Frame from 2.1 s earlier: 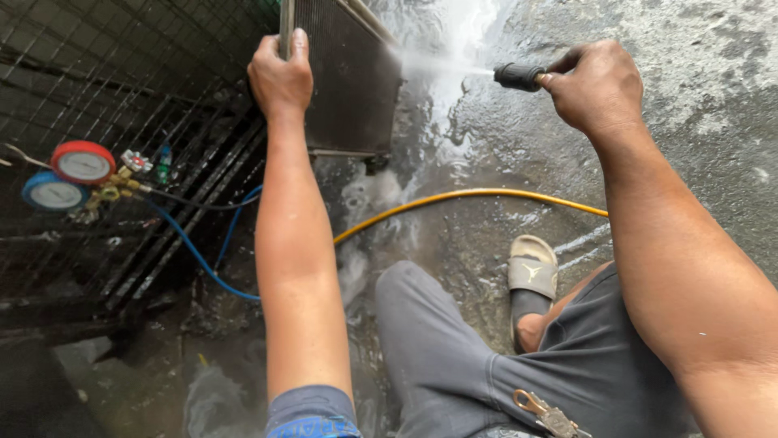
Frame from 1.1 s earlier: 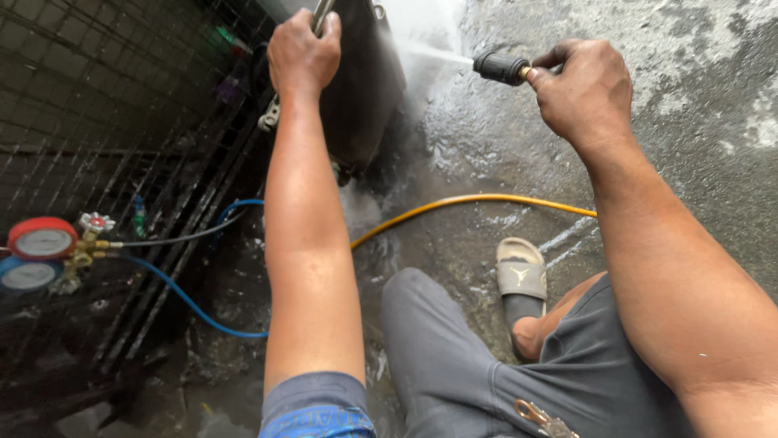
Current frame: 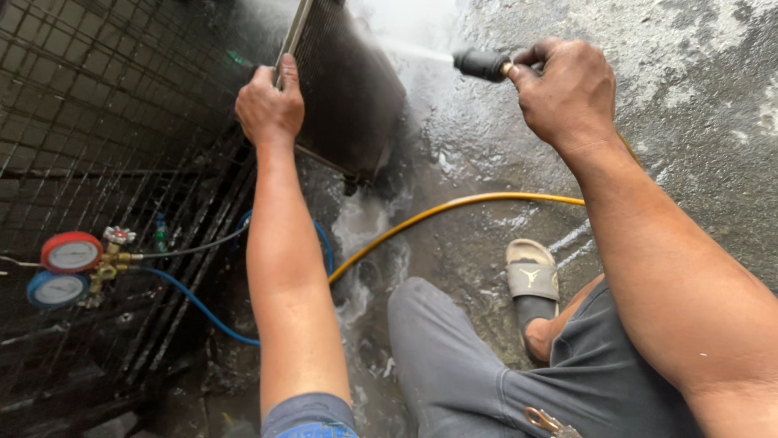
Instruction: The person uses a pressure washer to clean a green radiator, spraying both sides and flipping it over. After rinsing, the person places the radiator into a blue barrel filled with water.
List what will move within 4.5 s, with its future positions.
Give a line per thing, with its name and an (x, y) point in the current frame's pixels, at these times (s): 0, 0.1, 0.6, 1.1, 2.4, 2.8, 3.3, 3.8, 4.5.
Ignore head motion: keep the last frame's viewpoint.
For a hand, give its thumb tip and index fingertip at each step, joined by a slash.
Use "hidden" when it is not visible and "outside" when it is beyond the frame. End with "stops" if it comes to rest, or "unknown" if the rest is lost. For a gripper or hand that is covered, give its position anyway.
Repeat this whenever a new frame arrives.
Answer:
black pressure washer nozzle with yellow hose: (484, 64) (484, 72) (471, 45) (460, 60) (418, 105) (416, 125) (414, 124) (443, 149) (446, 121)
left hand: (290, 55)/(278, 81) (291, 55)/(278, 77) (283, 53)/(280, 75) (260, 46)/(275, 84) (259, 42)/(276, 84) (259, 45)/(272, 88) (259, 43)/(268, 86) (264, 42)/(267, 84) (272, 41)/(275, 80)
right hand: (512, 70)/(519, 64) (510, 72)/(518, 66) (510, 59)/(516, 51) (501, 72)/(505, 64) (460, 110)/(462, 101) (450, 127)/(456, 119) (447, 130)/(452, 126) (465, 148)/(470, 145) (466, 135)/(471, 129)

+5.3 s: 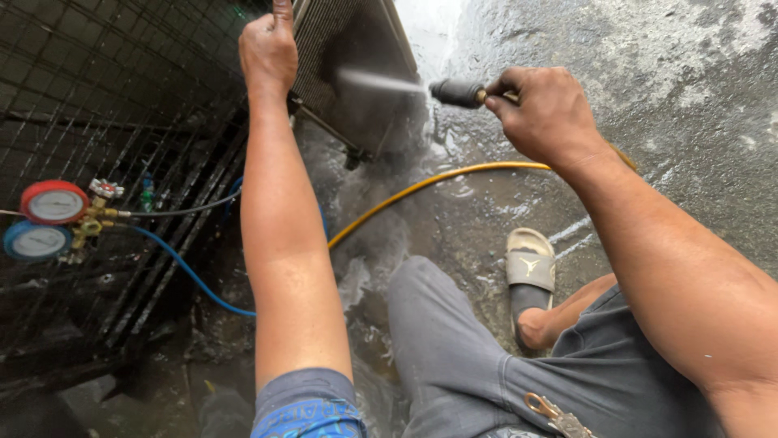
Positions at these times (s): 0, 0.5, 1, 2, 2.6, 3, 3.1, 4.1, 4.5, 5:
black pressure washer nozzle with yellow hose: (457, 92) (452, 87) (460, 65) (466, 63) (463, 80) (465, 91) (477, 80) (480, 107) (473, 114) (468, 123)
right hand: (489, 104)/(494, 99) (486, 99)/(488, 94) (489, 81)/(493, 74) (489, 80)/(495, 74) (489, 89)/(496, 84) (492, 97)/(499, 92) (496, 93)/(503, 89) (499, 115)/(506, 111) (494, 119)/(501, 115) (492, 125)/(498, 119)

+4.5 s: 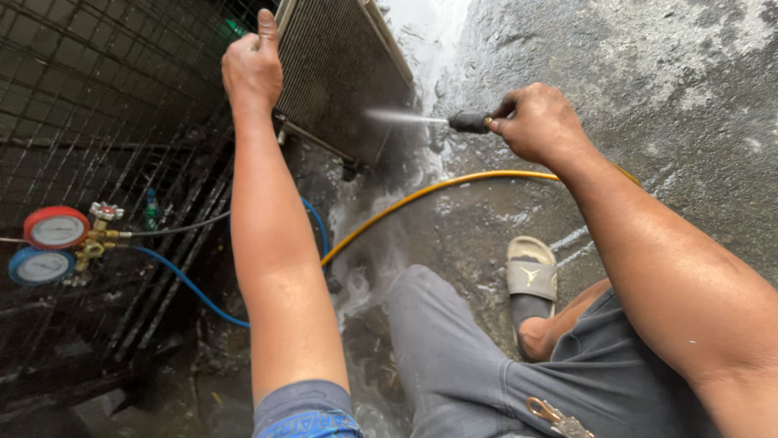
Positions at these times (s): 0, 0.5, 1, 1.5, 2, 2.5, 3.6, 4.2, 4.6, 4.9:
finned metal radiator: (342, 66) (342, 65) (343, 66) (344, 67) (343, 66) (343, 64) (342, 68) (340, 81) (335, 78) (349, 68)
black pressure washer nozzle with yellow hose: (469, 123) (465, 132) (474, 129) (480, 66) (501, 97) (505, 86) (490, 32) (412, 102) (398, 139) (409, 125)
left hand: (266, 14)/(268, 57) (267, 13)/(269, 56) (270, 16)/(271, 57) (275, 18)/(277, 57) (274, 20)/(274, 61) (278, 18)/(278, 53) (283, 16)/(280, 56) (282, 31)/(279, 60) (274, 40)/(273, 68) (289, 36)/(280, 64)
right hand: (491, 128)/(498, 123) (489, 134)/(495, 127) (493, 135)/(498, 129) (504, 85)/(511, 80) (516, 99)/(524, 94) (523, 98)/(533, 93) (525, 53)/(533, 46) (456, 110)/(464, 100) (438, 140)/(446, 130) (448, 138)/(455, 129)

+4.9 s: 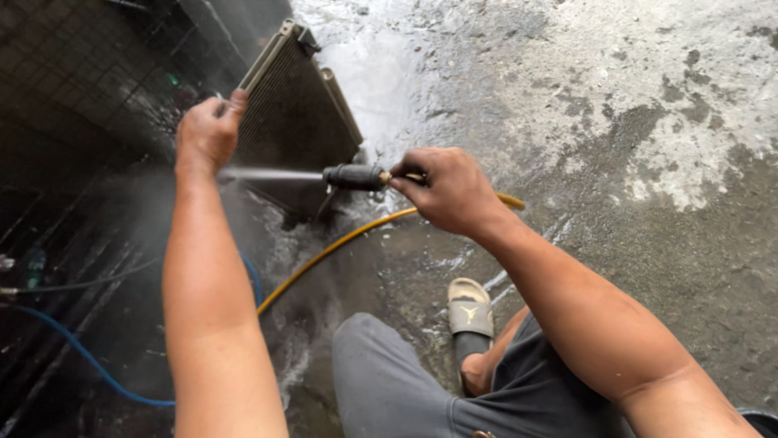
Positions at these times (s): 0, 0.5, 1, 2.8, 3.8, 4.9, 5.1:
finned metal radiator: (294, 124) (293, 117) (294, 125) (308, 132) (302, 139) (324, 145) (326, 144)
black pressure washer nozzle with yellow hose: (354, 176) (376, 187) (368, 189) (380, 202) (453, 167) (452, 132) (452, 129)
left hand: (237, 92)/(224, 116) (247, 79)/(239, 105) (257, 81)/(240, 90) (297, 92)/(285, 100) (254, 117)/(232, 129) (296, 116)/(267, 128) (296, 118)/(272, 135)
right hand: (388, 189)/(394, 181) (415, 199)/(418, 188) (410, 198)/(412, 187) (393, 200)/(398, 192) (468, 169)/(474, 164) (471, 138)/(478, 132) (471, 137)/(477, 131)

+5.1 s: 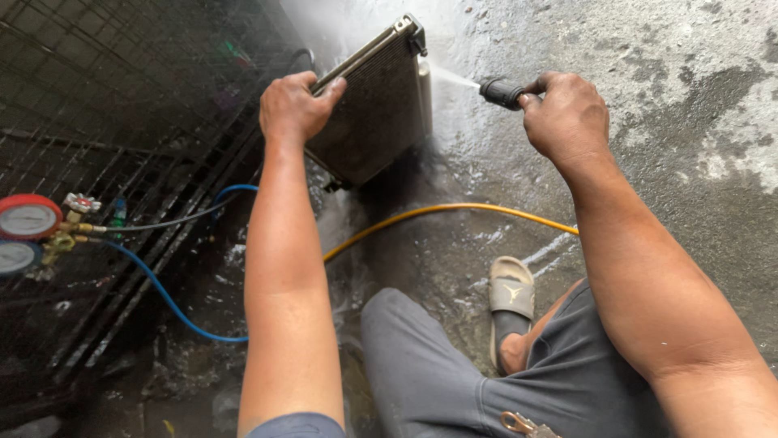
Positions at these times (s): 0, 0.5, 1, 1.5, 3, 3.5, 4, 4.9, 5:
black pressure washer nozzle with yellow hose: (502, 92) (488, 93) (485, 118) (485, 109) (475, 119) (484, 91) (468, 99) (422, 122) (411, 128)
left hand: (343, 82)/(319, 100) (346, 82)/(319, 94) (341, 79)/(314, 92) (339, 78)/(312, 93) (345, 83)/(319, 97) (348, 88)/(322, 100) (343, 81)/(317, 97) (319, 59)/(316, 84) (319, 59)/(317, 80)
right hand: (523, 100)/(529, 94) (507, 103)/(513, 95) (498, 118)/(502, 118) (502, 114)/(504, 113) (489, 120)/(493, 118) (500, 94)/(502, 92) (498, 110)/(500, 101) (454, 137)/(451, 131) (444, 145)/(438, 137)

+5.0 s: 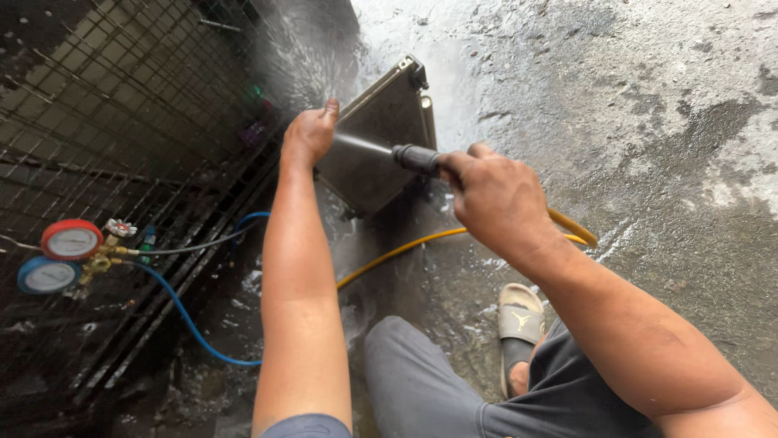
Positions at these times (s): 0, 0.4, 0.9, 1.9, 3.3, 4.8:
black pressure washer nozzle with yellow hose: (417, 158) (394, 172) (414, 151) (402, 169) (410, 160) (494, 104)
right hand: (448, 173)/(442, 166) (423, 186)/(418, 177) (444, 167)/(442, 160) (430, 182)/(426, 174) (440, 172)/(439, 166) (520, 116)/(520, 110)

